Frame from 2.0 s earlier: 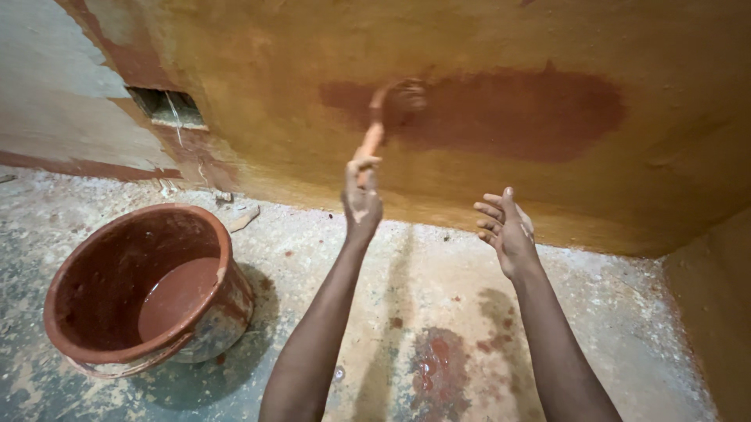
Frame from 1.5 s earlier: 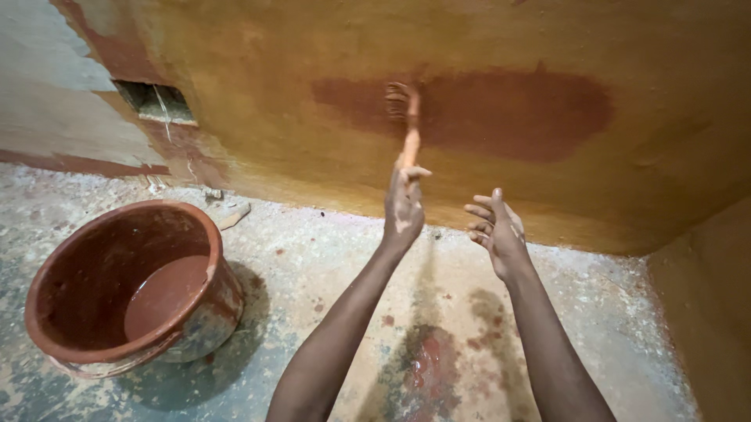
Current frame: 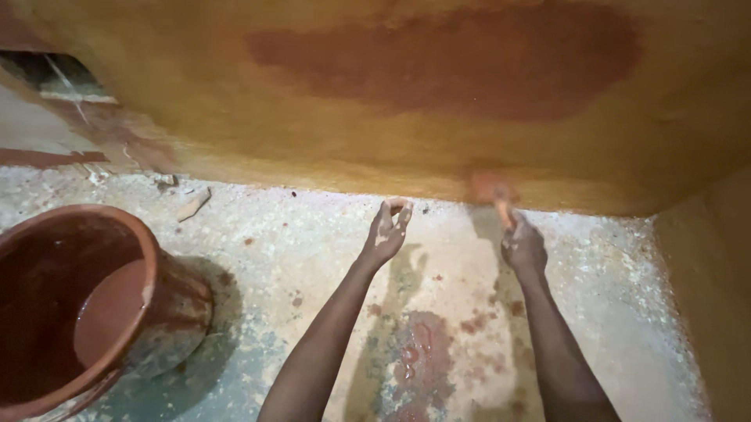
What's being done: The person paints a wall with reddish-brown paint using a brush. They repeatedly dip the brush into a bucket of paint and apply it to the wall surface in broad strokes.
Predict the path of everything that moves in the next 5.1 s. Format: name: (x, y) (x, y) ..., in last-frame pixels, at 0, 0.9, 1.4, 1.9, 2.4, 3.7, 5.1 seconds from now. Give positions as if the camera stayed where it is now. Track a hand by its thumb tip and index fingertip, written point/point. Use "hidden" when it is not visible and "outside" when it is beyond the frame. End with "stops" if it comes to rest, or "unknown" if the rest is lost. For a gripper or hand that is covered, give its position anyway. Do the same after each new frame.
paintbrush with orange handle: (499, 202) (414, 204) (137, 207) (66, 279) (57, 279) (86, 281) (519, 176)
left hand: (409, 207)/(402, 202) (350, 171)/(336, 166) (60, 231)/(68, 232) (37, 325)/(41, 290) (70, 312)/(69, 292) (76, 307)/(88, 277) (439, 216)/(431, 207)
right hand: (508, 229)/(511, 205) (430, 230)/(447, 219) (169, 236)/(187, 219) (86, 261)/(100, 248) (74, 261)/(85, 252) (103, 259)/(130, 256) (583, 195)/(572, 193)

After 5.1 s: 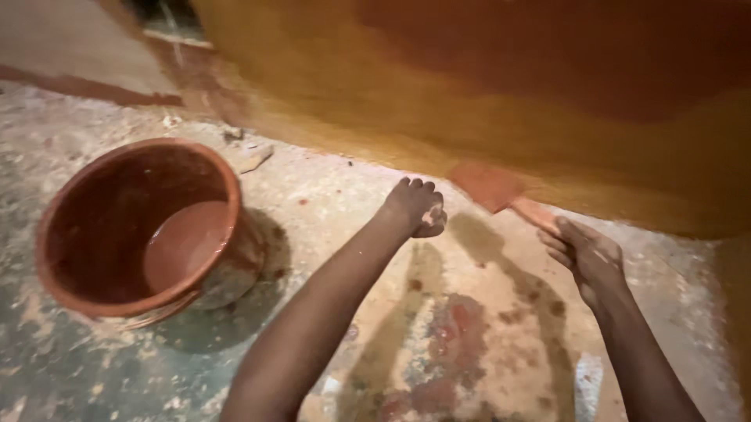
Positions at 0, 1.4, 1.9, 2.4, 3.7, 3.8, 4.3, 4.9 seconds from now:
paintbrush with orange handle: (512, 199) (575, 206) (545, 221) (531, 229) (491, 226) (485, 225) (439, 210) (383, 198)
left hand: (435, 223)/(430, 214) (473, 199)/(474, 193) (458, 204)/(457, 206) (452, 204)/(450, 211) (416, 192)/(418, 200) (403, 188)/(405, 198) (353, 182)/(351, 190) (302, 167)/(308, 176)
right hand: (564, 224)/(556, 222) (553, 241)/(576, 232) (528, 259)/(544, 244) (519, 265)/(528, 253) (471, 246)/(479, 251) (462, 243)/(473, 249) (415, 228)/(430, 233) (357, 219)/(372, 226)

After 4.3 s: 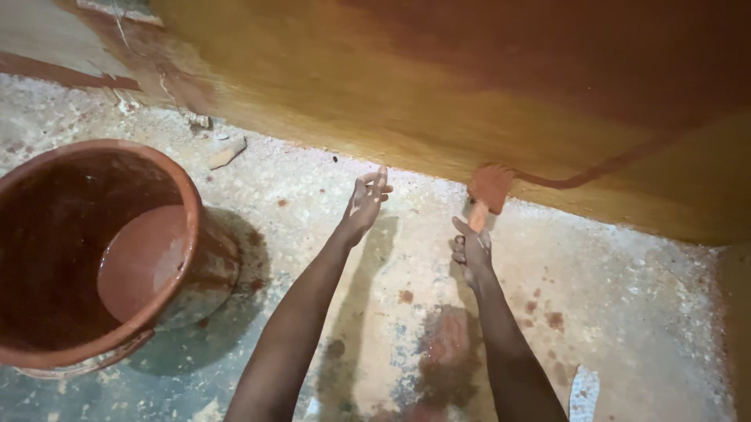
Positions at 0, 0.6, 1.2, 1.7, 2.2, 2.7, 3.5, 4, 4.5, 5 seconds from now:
paintbrush with orange handle: (483, 202) (416, 189) (349, 177) (311, 162) (315, 133) (320, 75) (596, 178) (607, 187) (454, 193) (528, 172)
left hand: (383, 174)/(377, 178) (320, 156)/(326, 162) (261, 147)/(279, 154) (237, 137)/(263, 143) (214, 120)/(253, 124) (189, 113)/(237, 115) (373, 123)/(388, 128) (443, 159)/(451, 165) (408, 166)/(412, 173) (406, 165)/(409, 175)
right hand: (455, 223)/(471, 229) (386, 214)/(404, 221) (331, 206)/(343, 210) (312, 187)/(309, 194) (322, 157)/(312, 168) (325, 121)/(317, 125) (551, 200)/(576, 204) (555, 214)/(598, 205) (459, 233)/(472, 196) (495, 207)/(532, 192)

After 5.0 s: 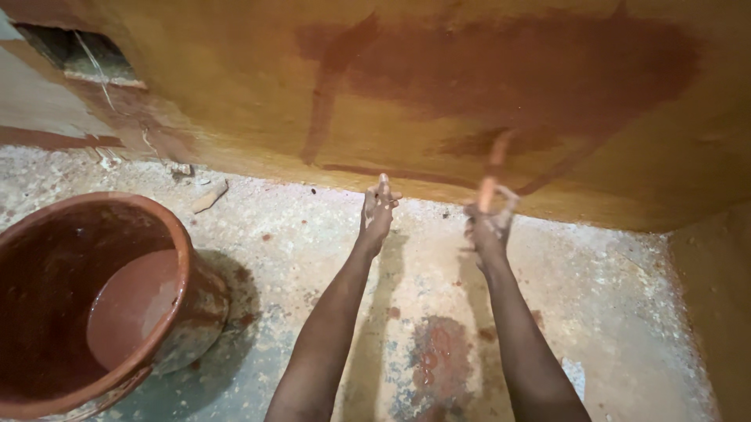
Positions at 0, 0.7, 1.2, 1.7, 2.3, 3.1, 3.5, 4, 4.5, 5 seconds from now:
paintbrush with orange handle: (492, 173) (555, 175) (556, 178) (526, 186) (583, 182) (478, 167) (453, 171) (468, 189) (409, 173) (474, 177)
left hand: (384, 180)/(388, 189) (376, 179)/(379, 188) (397, 181)/(400, 194) (418, 188)/(418, 198) (417, 188)/(413, 195) (364, 177)/(371, 184) (340, 178)/(355, 184) (326, 174)/(343, 181) (303, 174)/(315, 182) (307, 172)/(322, 177)
right hand: (468, 208)/(498, 191) (507, 196)/(539, 192) (537, 219)/(565, 193) (528, 237)/(540, 199) (546, 214)/(575, 202) (457, 205)/(482, 186) (448, 212)/(468, 192) (451, 234)/(476, 211) (393, 206)/(412, 190) (449, 206)/(468, 206)

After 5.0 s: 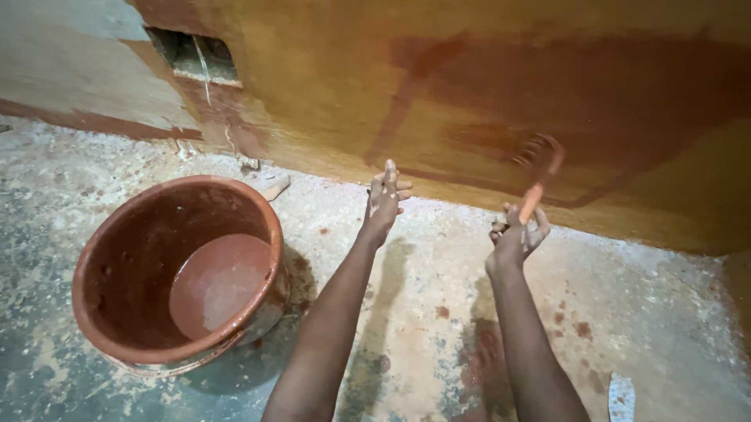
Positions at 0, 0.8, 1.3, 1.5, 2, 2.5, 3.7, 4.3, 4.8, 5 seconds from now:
paintbrush with orange handle: (541, 182) (566, 190) (485, 172) (543, 181) (452, 164) (443, 168) (413, 176) (410, 152) (387, 171) (396, 170)
left hand: (391, 167)/(395, 174) (369, 163)/(377, 172) (386, 164)/(393, 175) (375, 166)/(383, 175) (360, 165)/(372, 175) (361, 164)/(373, 173) (426, 196)/(424, 207) (423, 178)/(420, 176) (389, 192)/(390, 192) (399, 187)/(402, 187)
right hand: (515, 207)/(532, 209) (530, 204)/(546, 210) (479, 207)/(494, 197) (511, 201)/(524, 205) (449, 205)/(466, 191) (433, 212)/(452, 191) (420, 231)/(437, 201) (448, 258)/(460, 224) (453, 219)/(469, 192) (457, 220)/(473, 195)

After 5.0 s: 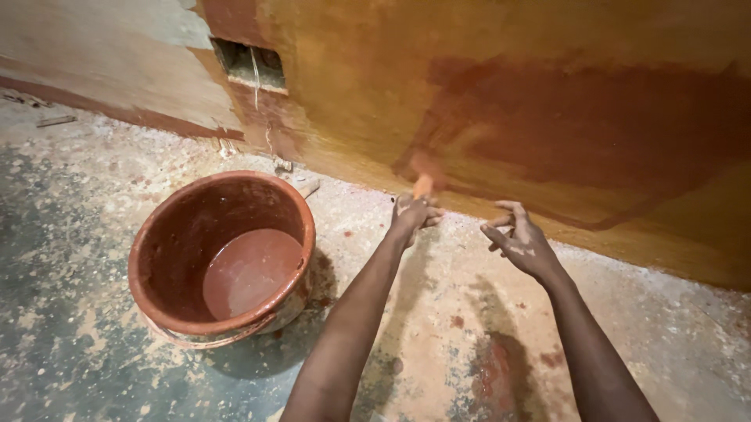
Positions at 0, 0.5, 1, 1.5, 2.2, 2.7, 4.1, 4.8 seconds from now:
paintbrush with orange handle: (425, 177) (436, 167) (464, 144) (439, 176) (431, 174) (433, 125) (487, 129) (453, 161)
left hand: (427, 193)/(429, 194) (427, 188)/(426, 183) (441, 175)/(443, 162) (442, 189)/(448, 192) (430, 186)/(434, 190) (419, 162)/(423, 156) (465, 167)/(469, 158) (453, 183)/(444, 181)
right hand: (483, 225)/(499, 204) (487, 235)/(501, 216) (499, 217)/(513, 201) (495, 220)/(512, 205) (485, 223)/(500, 208) (483, 213)/(496, 198) (514, 218)/(525, 202) (495, 219)/(508, 203)

